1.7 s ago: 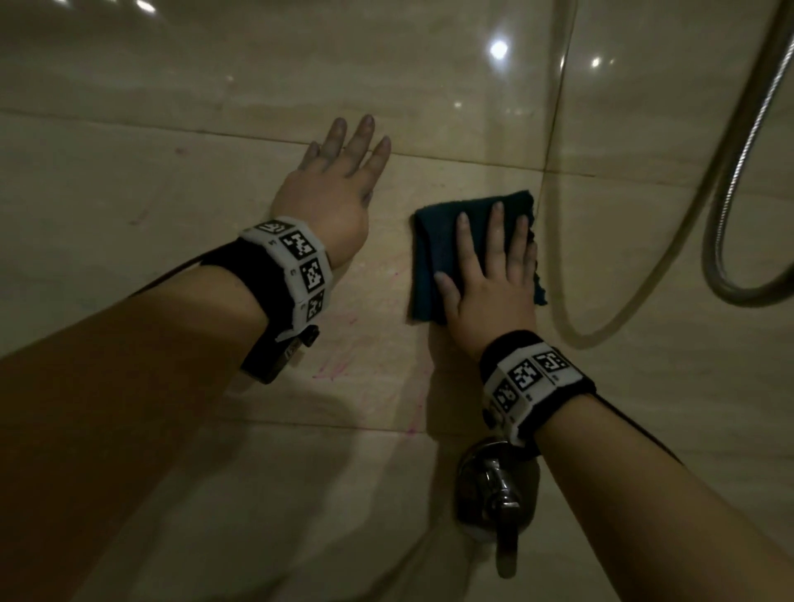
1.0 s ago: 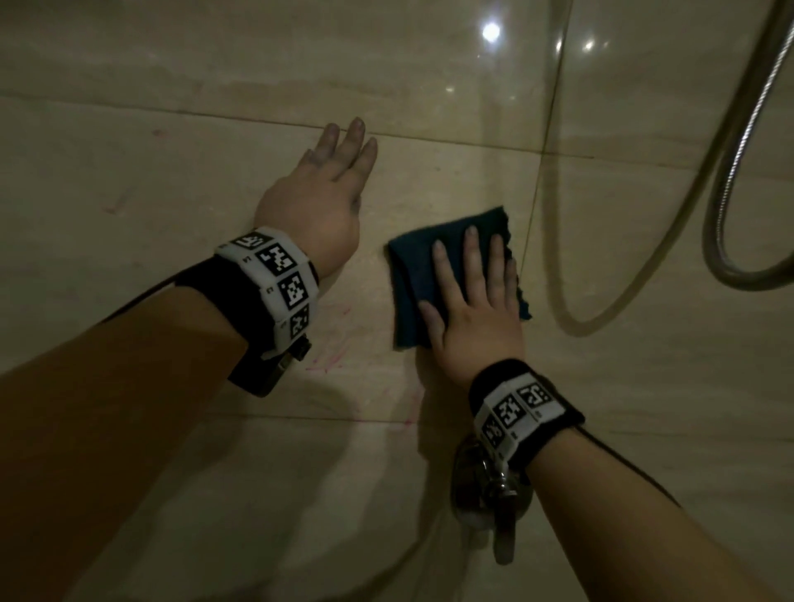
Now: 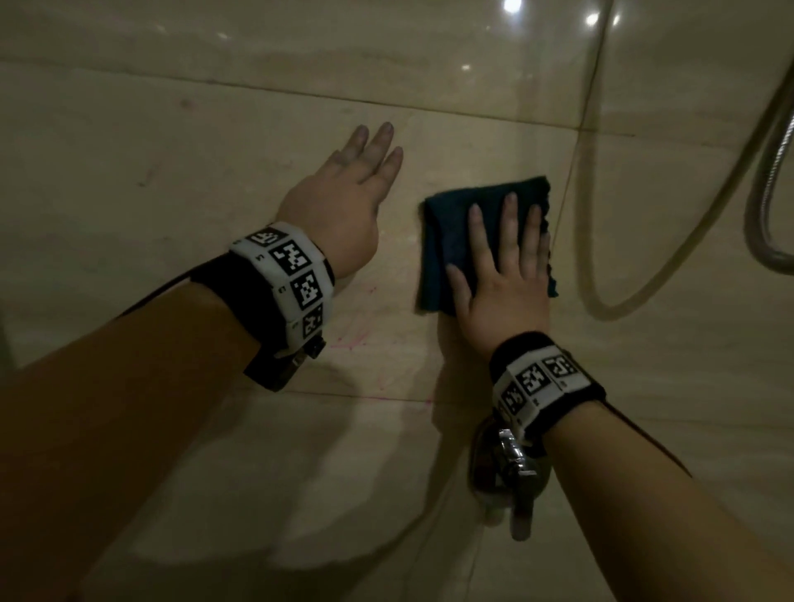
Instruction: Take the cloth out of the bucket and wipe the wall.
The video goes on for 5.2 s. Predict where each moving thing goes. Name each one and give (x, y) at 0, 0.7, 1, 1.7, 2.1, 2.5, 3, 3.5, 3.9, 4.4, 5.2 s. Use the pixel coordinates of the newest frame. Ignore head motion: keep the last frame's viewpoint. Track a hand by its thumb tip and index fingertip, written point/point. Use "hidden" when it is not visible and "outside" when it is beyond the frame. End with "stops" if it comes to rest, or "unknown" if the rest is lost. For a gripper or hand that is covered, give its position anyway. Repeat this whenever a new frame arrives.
dark teal cloth: (488, 246) (473, 191) (432, 260) (346, 248) (313, 177) (275, 219) (256, 70) (210, 218) (227, 76) (259, 89) (322, 12)
left hand: (365, 195)/(396, 135) (316, 237)/(330, 168) (286, 258)/(301, 187) (240, 240)/(226, 155) (209, 218)/(184, 128) (169, 213)/(126, 128) (117, 171)/(76, 83) (93, 187)/(60, 76) (72, 182)/(55, 81) (169, 139)/(134, 31) (224, 167)/(158, 24)
right hand: (450, 266)/(480, 207) (427, 203)/(463, 143) (390, 273)/(421, 215) (308, 263)/(334, 202) (271, 194)/(298, 129) (236, 237)/(253, 174) (206, 88)/(227, 1) (176, 260)/(179, 207) (193, 105)/(179, 22) (215, 111)/(222, 24) (276, 28)/outside

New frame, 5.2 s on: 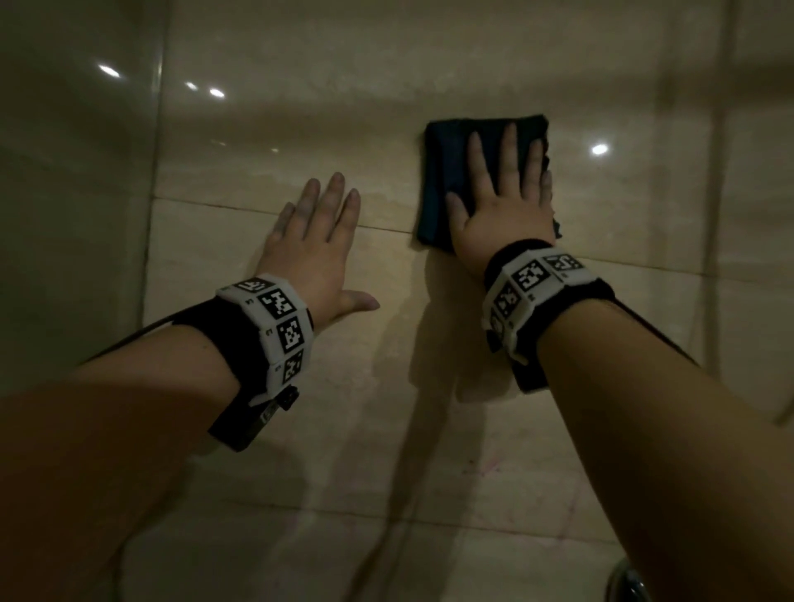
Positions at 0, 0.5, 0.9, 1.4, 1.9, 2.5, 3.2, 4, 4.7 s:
dark teal cloth: (488, 182) (472, 273) (381, 264) (296, 426) (318, 408) (291, 539) (390, 360) (457, 367) (485, 485)
left hand: (382, 297)/(350, 186) (363, 315)/(343, 221) (218, 357)/(227, 276) (191, 444)/(205, 368) (171, 498)/(206, 410) (196, 544)/(201, 451) (245, 502)/(256, 409) (289, 528)/(310, 425) (348, 497)/(354, 415)
right hand: (448, 193)/(475, 133) (432, 280)/(459, 223) (335, 284)/(352, 219) (261, 466)/(245, 402) (281, 446)/(275, 381) (273, 584)/(240, 528) (354, 385)/(366, 324) (422, 384)/(447, 326) (453, 505)/(474, 443)

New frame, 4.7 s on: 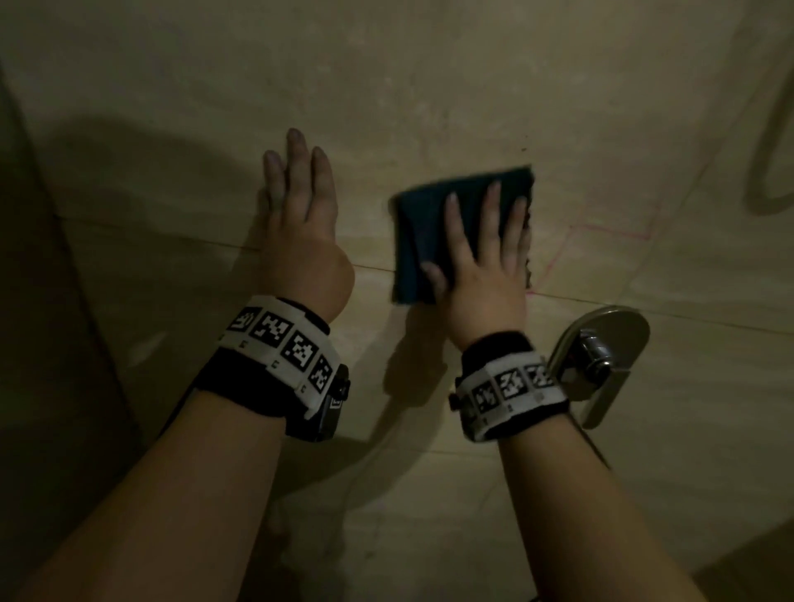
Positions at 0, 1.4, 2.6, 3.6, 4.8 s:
dark teal cloth: (463, 236) (636, 174) (460, 275) (565, 273) (308, 209)
left hand: (309, 237)/(311, 141) (430, 255)/(432, 173) (315, 265)/(315, 185) (350, 299)/(356, 219) (177, 293)/(117, 220)
right hand: (425, 255)/(457, 191) (578, 191)/(646, 126) (401, 288)/(460, 246) (519, 280)/(586, 246) (267, 249)/(274, 164)

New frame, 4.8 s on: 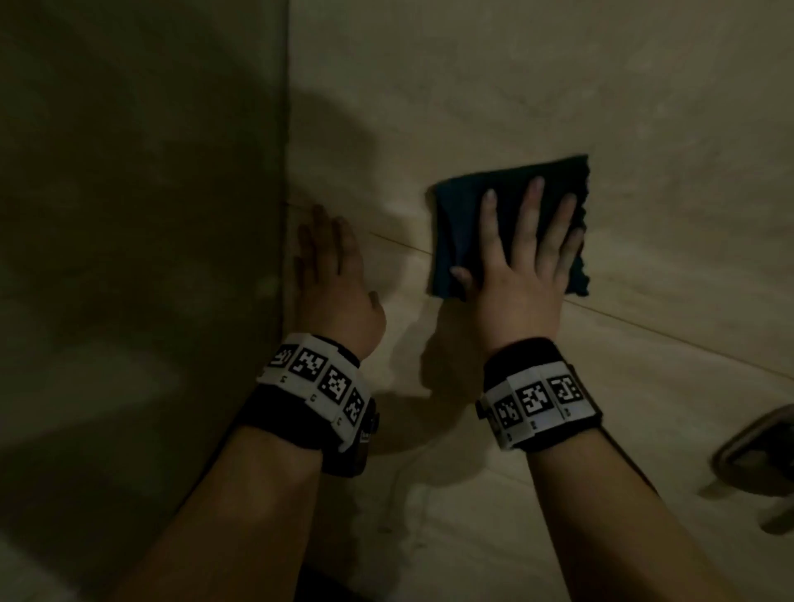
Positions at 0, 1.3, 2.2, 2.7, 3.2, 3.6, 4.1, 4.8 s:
dark teal cloth: (511, 230) (441, 280) (449, 310) (497, 247) (562, 247) (541, 330) (647, 267) (756, 291)
left hand: (367, 286)/(335, 214) (350, 309)/(334, 245) (359, 320)/(345, 253) (370, 312)/(366, 240) (412, 311)/(415, 233) (421, 312)/(448, 242) (470, 323)/(507, 246) (543, 332)/(587, 256)
right hand: (455, 260)/(495, 182) (429, 324)/(405, 262) (437, 351)/(419, 293) (467, 303)/(472, 226) (516, 292)/(542, 219) (511, 363)/(518, 303) (590, 303)/(638, 238) (679, 313)/(758, 251)

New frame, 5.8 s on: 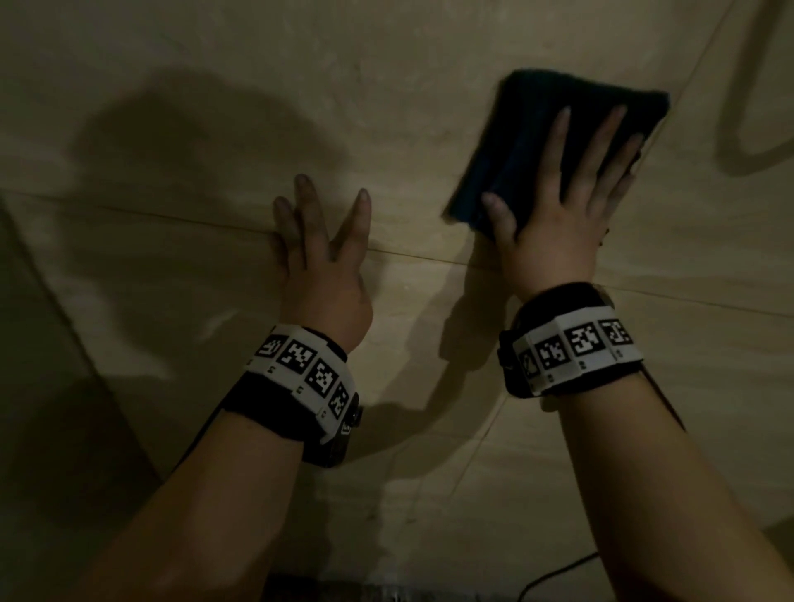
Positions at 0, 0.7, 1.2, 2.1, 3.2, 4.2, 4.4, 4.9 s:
dark teal cloth: (558, 159) (514, 114) (424, 204) (344, 68) (177, 85) (173, 66) outside outside
left hand: (345, 273)/(359, 186) (329, 233)/(330, 134) (300, 238)/(283, 141) (233, 225)/(206, 123) (126, 227)/(64, 145) (89, 135)/outside (78, 92)/outside (140, 85)/outside
right hand: (483, 186)/(562, 115) (446, 147)/(513, 50) (382, 244)/(404, 165) (294, 120)/(315, 8) (164, 159)/(123, 51) (159, 136)/(109, 19) outside (140, 55)/outside

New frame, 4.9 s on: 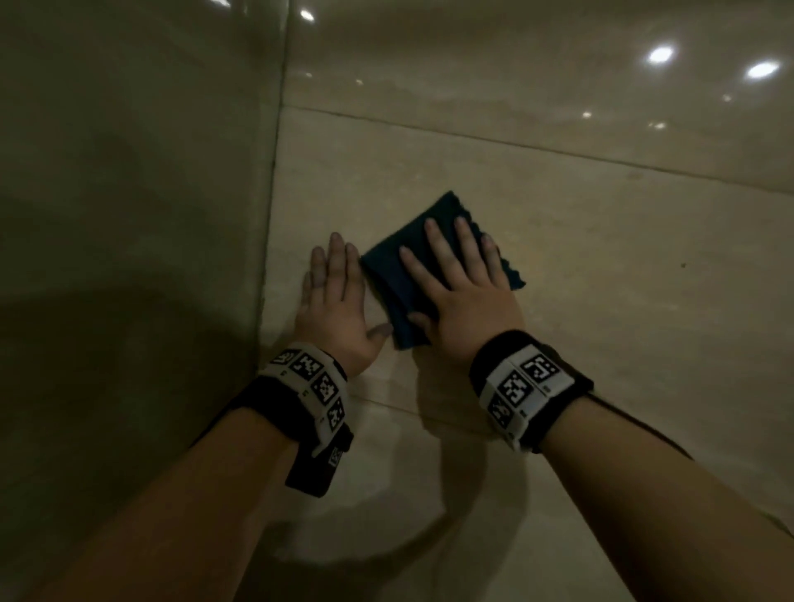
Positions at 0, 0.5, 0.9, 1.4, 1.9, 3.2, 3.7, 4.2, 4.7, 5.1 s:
dark teal cloth: (439, 271) (437, 177) (459, 271) (530, 191) (580, 224) (725, 248) (787, 276) outside (791, 118) (727, 175)
left hand: (393, 319)/(344, 242) (404, 278)/(349, 202) (398, 319)/(352, 209) (456, 278)/(430, 177) (463, 287)/(469, 193) (612, 294)/(650, 190) (662, 288)/(717, 185) (672, 265)/(725, 164) (633, 254)/(638, 120) (575, 261)/(583, 123)
right hand: (408, 307)/(402, 236) (395, 215)/(404, 139) (426, 305)/(425, 233) (483, 224)/(507, 147) (533, 254)/(560, 181) (665, 276)/(716, 204) (736, 289)/(782, 223) (733, 277)/outside (711, 143)/(785, 56) (653, 203)/(701, 119)

